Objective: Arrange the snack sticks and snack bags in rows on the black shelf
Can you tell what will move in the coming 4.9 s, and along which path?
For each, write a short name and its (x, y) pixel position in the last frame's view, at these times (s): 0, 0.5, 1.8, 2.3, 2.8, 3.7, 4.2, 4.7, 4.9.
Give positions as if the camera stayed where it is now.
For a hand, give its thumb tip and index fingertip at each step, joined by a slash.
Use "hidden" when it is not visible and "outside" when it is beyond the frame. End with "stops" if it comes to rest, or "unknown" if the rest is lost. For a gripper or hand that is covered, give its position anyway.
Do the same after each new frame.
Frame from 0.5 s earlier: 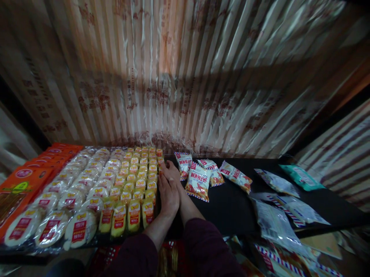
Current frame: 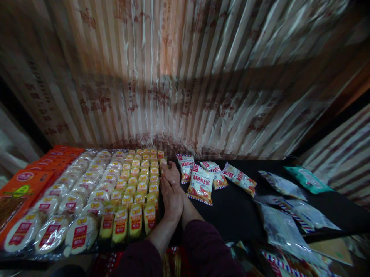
small yellow snack pack with red label: (163, 163) (163, 162) hidden (162, 173) stops
small yellow snack pack with red label: hidden hidden hidden hidden hidden hidden (154, 270) outside outside
left hand: (172, 182)/(164, 178) (170, 180)/(163, 174) (172, 183)/(164, 176) (174, 189)/(168, 182) (178, 218)/(171, 202) outside outside outside outside

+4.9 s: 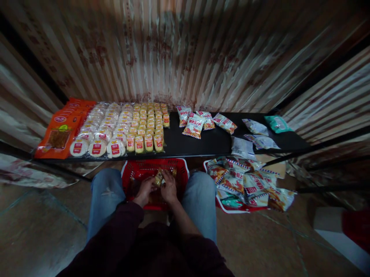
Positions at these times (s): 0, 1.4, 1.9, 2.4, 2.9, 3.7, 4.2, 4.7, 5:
small yellow snack pack with red label: (158, 179) (159, 178) (160, 177) (157, 178) (158, 176) (170, 170) (175, 161) (174, 158) (179, 152)
left hand: (156, 179)/(157, 178) (158, 183)/(155, 181) (158, 183)/(157, 182) (157, 183)/(156, 182) (159, 183)/(160, 181) (171, 177)/(169, 172) (178, 168)/(175, 165) (179, 164)/(174, 163) (180, 162)/(179, 158)

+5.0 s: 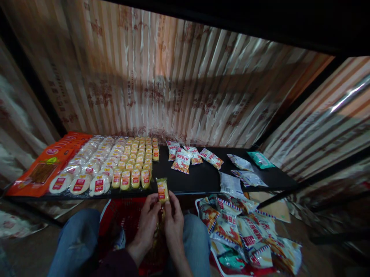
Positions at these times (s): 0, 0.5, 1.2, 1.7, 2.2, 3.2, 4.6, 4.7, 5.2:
small yellow snack pack with red label: (162, 190) (167, 190) (170, 184) (168, 178) (169, 178) (170, 175) (163, 164) (162, 162) (159, 158)
left hand: (162, 202)/(162, 197) (163, 206)/(165, 195) (168, 198)/(168, 189) (171, 186)/(170, 183) (170, 184)/(170, 181) (170, 182)/(171, 179) (163, 170)/(163, 166) (163, 169)/(164, 166) (163, 168)/(165, 162)
right hand: (168, 201)/(169, 193) (171, 199)/(171, 193) (174, 191)/(175, 187) (173, 189)/(171, 184) (173, 188)/(174, 183) (175, 187)/(172, 179) (164, 170)/(164, 168) (164, 169)/(164, 167) (163, 168)/(162, 164)

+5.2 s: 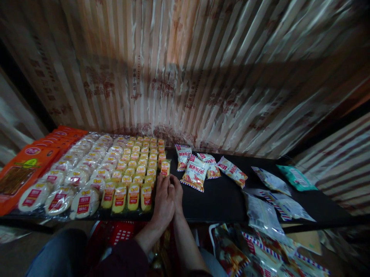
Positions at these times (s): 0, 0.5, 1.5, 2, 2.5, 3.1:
left hand: (170, 186)/(173, 177) (178, 176)/(177, 167) (171, 182)/(167, 173) stops
right hand: (169, 182)/(168, 176) (165, 181)/(162, 176) (166, 175)/(164, 166) stops

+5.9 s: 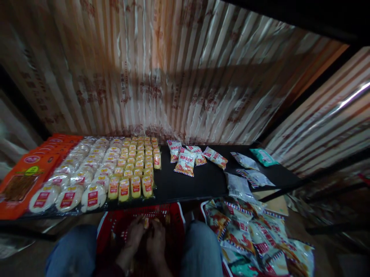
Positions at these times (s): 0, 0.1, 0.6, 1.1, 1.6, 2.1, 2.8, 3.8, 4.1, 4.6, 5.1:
small yellow snack pack with red label: (146, 223) (146, 223) (146, 235) (151, 234) (157, 228) (155, 229) (155, 231) (153, 231) (155, 231) (163, 225) (167, 209)
right hand: (153, 230)/(148, 220) (153, 231)/(150, 220) (149, 242)/(149, 227) (155, 242)/(155, 229) (162, 239)/(161, 226) (166, 241)/(164, 226) (165, 240)/(163, 228) (162, 242)/(159, 229) (157, 242)/(159, 228) (169, 233)/(168, 220) (173, 218)/(171, 207)

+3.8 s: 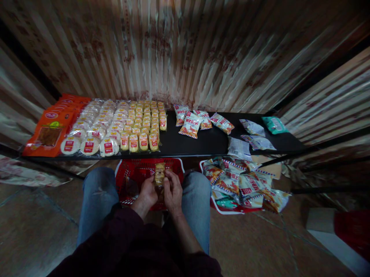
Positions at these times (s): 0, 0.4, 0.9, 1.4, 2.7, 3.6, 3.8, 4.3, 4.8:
small yellow snack pack with red label: (160, 174) (161, 174) (168, 170) (172, 159) (169, 131) (165, 130) stops
left hand: (159, 174)/(162, 174) (160, 176)/(159, 175) (163, 177)/(164, 173) (166, 170)/(171, 164) (173, 144)/(173, 136) (172, 141)/(171, 134) stops
right hand: (167, 179)/(165, 172) (163, 180)/(164, 172) (172, 175)/(172, 168) (176, 165)/(175, 160) (172, 137)/(171, 132) (169, 136)/(168, 130) (170, 137)/(169, 130) (171, 137)/(169, 131) (170, 132)/(168, 125)

